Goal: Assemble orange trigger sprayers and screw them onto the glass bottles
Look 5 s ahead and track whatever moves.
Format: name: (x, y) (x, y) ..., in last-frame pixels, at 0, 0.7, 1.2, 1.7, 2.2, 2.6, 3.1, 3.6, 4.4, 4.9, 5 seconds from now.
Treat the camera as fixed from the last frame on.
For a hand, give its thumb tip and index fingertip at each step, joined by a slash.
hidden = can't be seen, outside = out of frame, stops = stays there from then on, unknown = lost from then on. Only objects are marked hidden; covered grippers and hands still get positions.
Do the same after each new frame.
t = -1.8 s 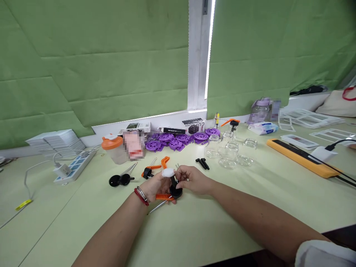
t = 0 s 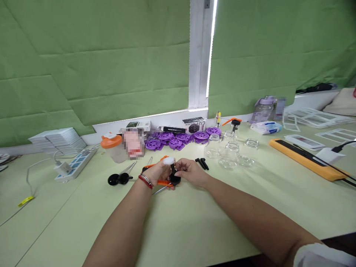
black sprayer head with orange trigger: (175, 178) (175, 178) (175, 178) (172, 162) (172, 153) (162, 168) (132, 165) (135, 172) stops
left hand: (175, 158)/(181, 172) (176, 158)/(181, 171) (176, 158)/(181, 173) (167, 150)/(178, 156) (166, 162)/(172, 148) (169, 171)/(173, 165) (137, 155)/(137, 157) (142, 164)/(137, 165) (125, 176)/(124, 173) (121, 171)/(124, 169) (120, 170)/(123, 166)
right hand: (175, 175)/(177, 170) (175, 175)/(179, 170) (175, 174)/(179, 170) (177, 164)/(181, 162) (179, 165)/(174, 162) (177, 168)/(170, 167) (179, 171)/(174, 160) (178, 175)/(172, 166) (188, 163)/(185, 159) (182, 169)/(179, 168) (180, 171)/(177, 171)

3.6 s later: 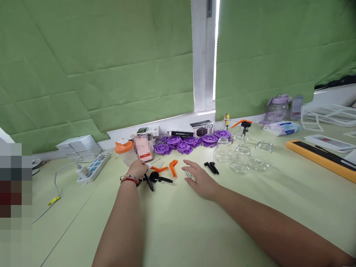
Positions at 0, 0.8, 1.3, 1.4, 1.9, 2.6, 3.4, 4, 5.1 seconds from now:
black sprayer cap with dip tube: (136, 182) (136, 183) (134, 177) (133, 176) (134, 174) (149, 157) (176, 172) (175, 172) (184, 174)
orange trigger lever: (172, 167) (172, 167) (172, 167) (172, 167) (172, 167) (182, 151) (201, 151) (199, 157) (193, 169)
left hand: (152, 167)/(148, 168) (137, 179)/(136, 176) (133, 174)/(136, 172) (132, 173)/(135, 170) (138, 171)/(140, 169) (152, 152)/(154, 152) (183, 176)/(180, 171) (181, 173)/(181, 170) (188, 181)/(188, 168)
right hand: (188, 178)/(181, 169) (197, 167)/(194, 163) (192, 173)/(188, 172) (189, 175)/(186, 174) (175, 175)/(178, 174) (188, 159)/(189, 164) (207, 165)/(207, 168) (206, 168)/(207, 172) (201, 176)/(202, 181)

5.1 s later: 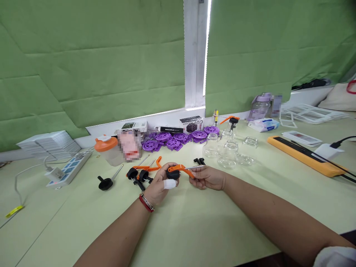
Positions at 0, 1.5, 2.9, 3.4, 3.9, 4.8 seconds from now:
black sprayer cap with dip tube: (173, 174) (163, 169) (179, 183) (182, 187) (179, 184) (177, 177)
orange trigger lever: (182, 168) (166, 161) (185, 178) (182, 181) (178, 178) (173, 174)
small metal piston rod: hidden (173, 183) (182, 173) (181, 178) hidden hidden
left hand: (177, 180)/(178, 167) (158, 159)/(162, 165) (179, 171)/(184, 177) (182, 173)/(185, 183) (176, 170)/(185, 174) (183, 180)/(183, 178)
right hand: (191, 174)/(192, 178) (182, 190)/(180, 193) (190, 175)/(185, 173) (186, 175)/(181, 176) (180, 187)/(172, 179) (181, 181)/(180, 171)

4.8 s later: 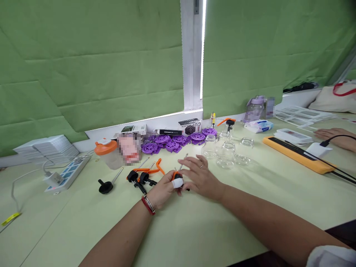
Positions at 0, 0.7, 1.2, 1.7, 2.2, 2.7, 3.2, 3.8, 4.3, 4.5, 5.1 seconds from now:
black sprayer cap with dip tube: (178, 178) (168, 171) (167, 170) (166, 171) (166, 171) (166, 171) (170, 164) (171, 166) (172, 167) (174, 169) (170, 172)
orange trigger lever: (174, 175) (170, 162) (168, 161) (168, 161) (169, 161) (170, 163) (167, 161) (170, 160) (170, 159) (169, 164) (167, 180)
black nozzle tube: hidden (195, 164) (187, 173) (183, 175) (184, 175) (181, 178) (179, 177) (182, 187) (184, 188) (185, 187) (177, 180)
left hand: (184, 181)/(183, 179) (174, 170)/(172, 169) (173, 168)/(171, 167) (175, 176)/(170, 168) (177, 177)/(170, 168) (175, 176)/(166, 163) (188, 192)/(170, 156) (190, 195)/(178, 159) (190, 196)/(176, 160) (188, 192)/(177, 160) (182, 185)/(171, 158)
right hand: (182, 181)/(181, 172) (197, 164)/(198, 165) (188, 173)/(187, 174) (186, 175)/(185, 177) (187, 177)/(185, 179) (185, 182)/(176, 176) (181, 182)/(175, 176) (180, 184)/(177, 179) (181, 183)/(177, 180) (181, 182)/(177, 178) (185, 171)/(182, 170)

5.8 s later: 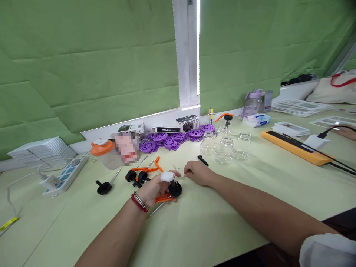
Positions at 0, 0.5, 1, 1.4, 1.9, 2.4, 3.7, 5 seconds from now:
small metal spring: (185, 174) (178, 173) (178, 178) (178, 178) hidden hidden hidden hidden
left hand: (174, 175)/(181, 173) (175, 175)/(183, 175) (178, 176)/(185, 177) stops
right hand: (186, 175)/(185, 176) (181, 172)/(178, 172) (177, 181)/(176, 181) (177, 185)/(175, 184) (177, 186)/(177, 183) (177, 187)/(177, 183) (177, 185)/(175, 184) (179, 184)/(178, 184)

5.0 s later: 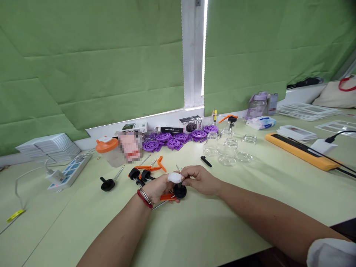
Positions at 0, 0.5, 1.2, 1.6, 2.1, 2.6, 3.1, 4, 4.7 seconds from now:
left hand: (183, 179)/(190, 179) (182, 178)/(188, 178) (183, 177)/(190, 178) (182, 175)/(188, 179) stops

